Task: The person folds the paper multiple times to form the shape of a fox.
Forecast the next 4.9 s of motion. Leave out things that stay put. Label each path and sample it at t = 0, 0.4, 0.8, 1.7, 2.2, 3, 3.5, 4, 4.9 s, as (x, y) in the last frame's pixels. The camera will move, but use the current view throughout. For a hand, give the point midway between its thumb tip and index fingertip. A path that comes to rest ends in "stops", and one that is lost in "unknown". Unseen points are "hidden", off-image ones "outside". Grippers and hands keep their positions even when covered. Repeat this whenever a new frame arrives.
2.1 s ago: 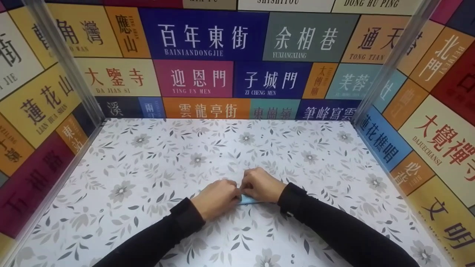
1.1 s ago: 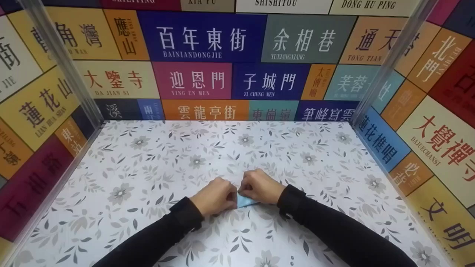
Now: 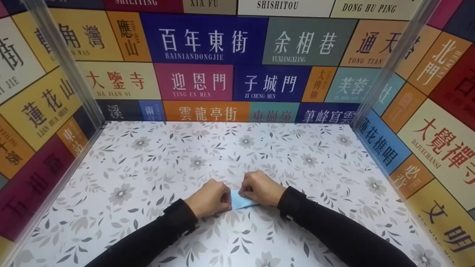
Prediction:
right hand: (245, 191) (245, 191) (245, 191) (245, 191) (245, 191) (246, 191) (246, 191) (243, 199) (245, 202)

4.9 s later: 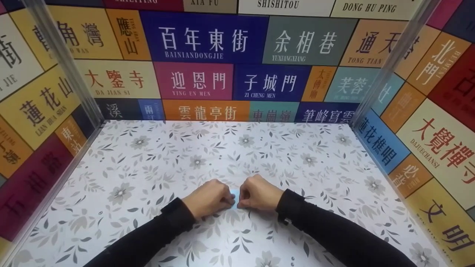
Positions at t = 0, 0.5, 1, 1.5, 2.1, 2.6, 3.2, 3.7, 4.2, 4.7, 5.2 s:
right hand: (245, 201) (244, 202) (247, 201) (250, 201) (255, 200) (259, 200) (266, 200) (267, 200) (269, 185) stops

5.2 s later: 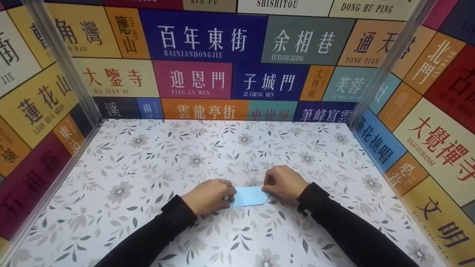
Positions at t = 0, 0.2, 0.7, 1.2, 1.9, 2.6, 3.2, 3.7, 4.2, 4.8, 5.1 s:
right hand: (269, 184) (269, 184) (269, 184) (267, 184) (266, 184) (262, 189) (259, 196) (257, 200) (252, 202) stops

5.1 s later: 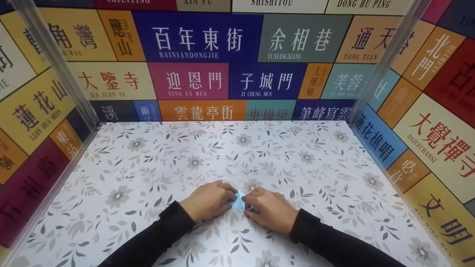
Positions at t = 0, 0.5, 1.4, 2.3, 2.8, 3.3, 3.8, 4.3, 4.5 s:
light blue origami paper: (238, 202) (238, 202) (238, 202) (238, 203) (246, 210) stops
right hand: (248, 204) (249, 207) (245, 205) (245, 208) (249, 197) (250, 188) (248, 187) (252, 189) (253, 190)

